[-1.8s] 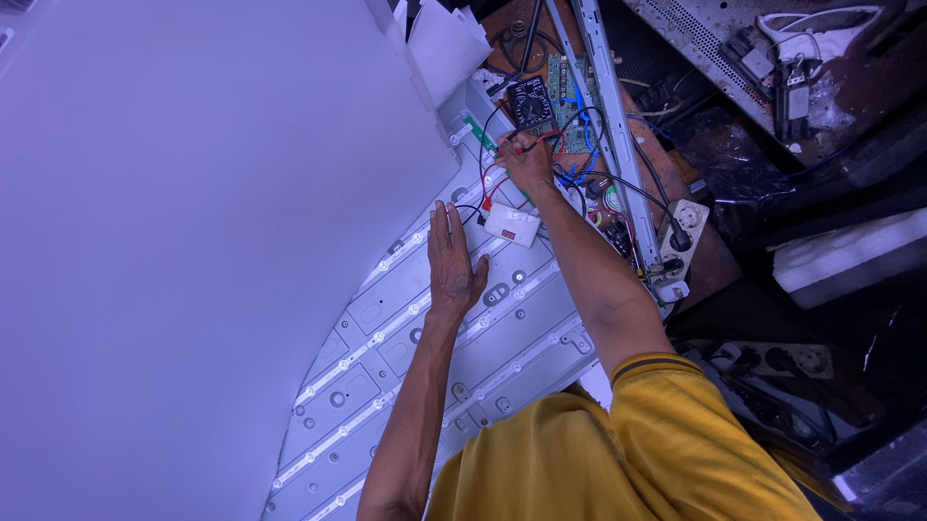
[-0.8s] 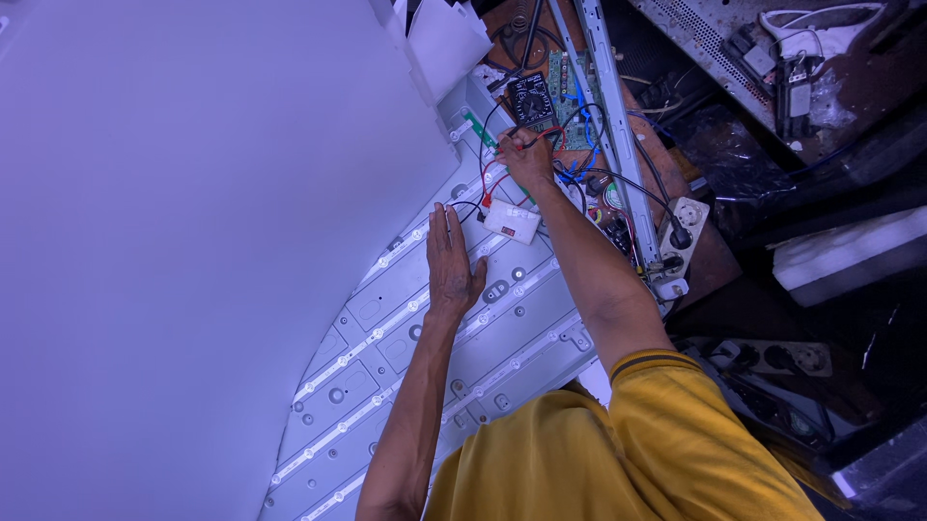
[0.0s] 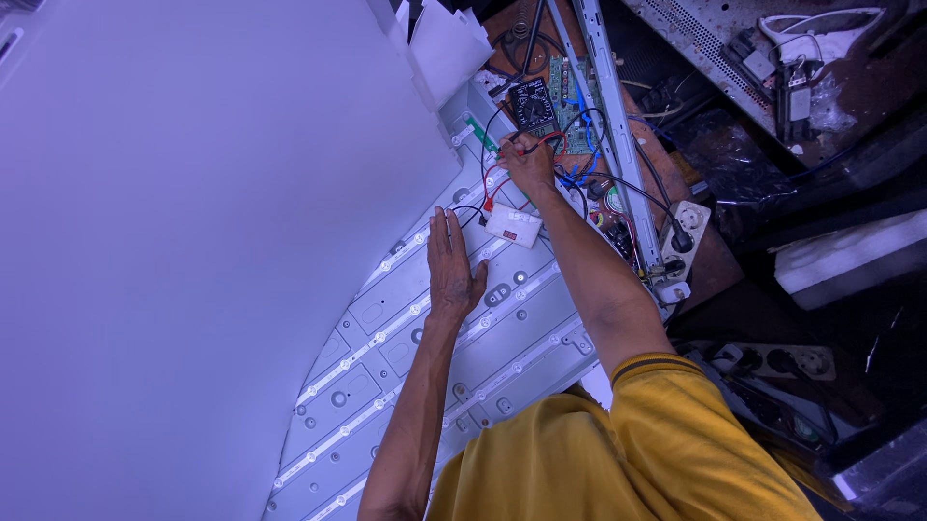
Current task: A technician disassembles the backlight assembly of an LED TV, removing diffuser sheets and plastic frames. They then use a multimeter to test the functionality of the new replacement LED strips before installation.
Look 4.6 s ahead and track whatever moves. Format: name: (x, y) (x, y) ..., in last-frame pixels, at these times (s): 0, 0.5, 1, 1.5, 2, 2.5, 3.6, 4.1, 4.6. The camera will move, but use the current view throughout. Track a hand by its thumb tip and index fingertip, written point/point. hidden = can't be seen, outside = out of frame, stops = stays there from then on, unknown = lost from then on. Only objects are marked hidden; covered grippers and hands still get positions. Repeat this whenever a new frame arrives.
left hand: (487, 269)/(454, 216) (488, 268)/(454, 216) (486, 278)/(455, 224) (490, 309)/(451, 242) (491, 314)/(464, 242) (488, 320)/(469, 245) stops

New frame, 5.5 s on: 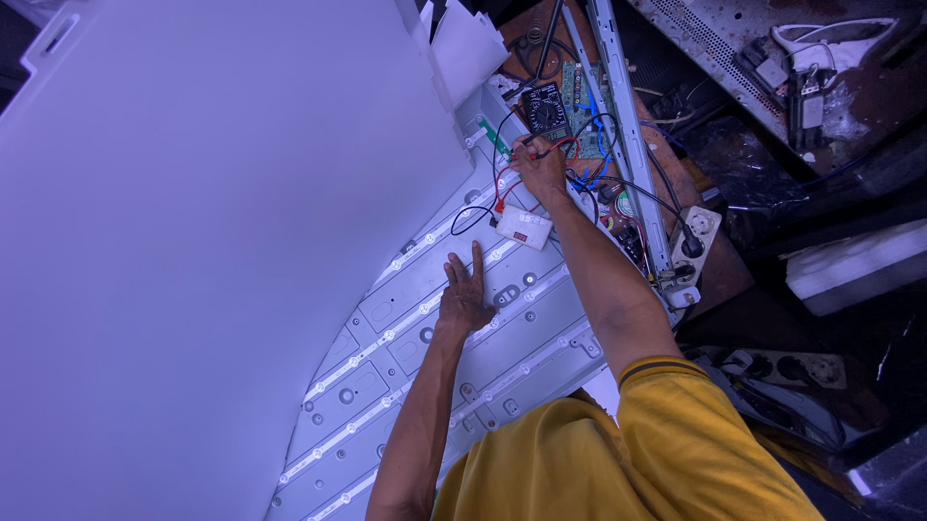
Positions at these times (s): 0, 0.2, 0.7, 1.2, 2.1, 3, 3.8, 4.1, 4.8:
left hand: (495, 320)/(476, 251) (495, 321)/(476, 251) (497, 321)/(478, 251) (495, 322)/(476, 251) (496, 323)/(476, 251) (481, 322)/(447, 255) stops

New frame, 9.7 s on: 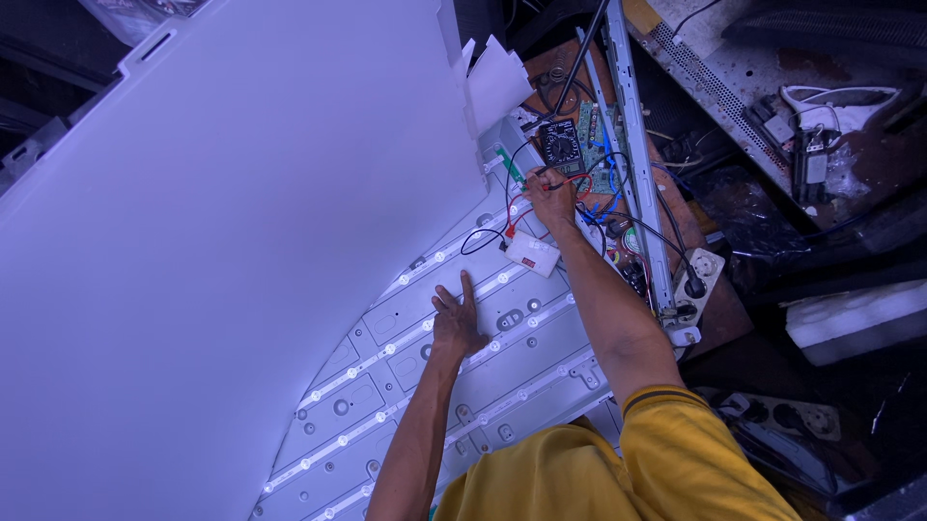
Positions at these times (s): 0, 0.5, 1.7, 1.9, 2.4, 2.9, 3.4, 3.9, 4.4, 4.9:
red and black test probes: (555, 184) (554, 184) (555, 183) (555, 183) (555, 182) (555, 183) (551, 202) (530, 246) (508, 272) (508, 272)
left hand: (488, 352)/(465, 281) (487, 351)/(463, 280) (491, 351)/(464, 280) (490, 352)/(464, 280) (490, 352)/(465, 281) (490, 353)/(465, 282) (490, 349)/(459, 286) (444, 342)/(439, 316) (383, 393)/(369, 371) (278, 490)/(255, 470)
right hand: (528, 178)/(525, 176) (526, 179)/(524, 177) (526, 175)/(524, 172) (525, 175)/(523, 173) (526, 175)/(523, 173) (526, 175)/(523, 174) (531, 184)/(527, 192) (522, 236)/(526, 234) (424, 308)/(421, 289) (289, 432)/(289, 418)

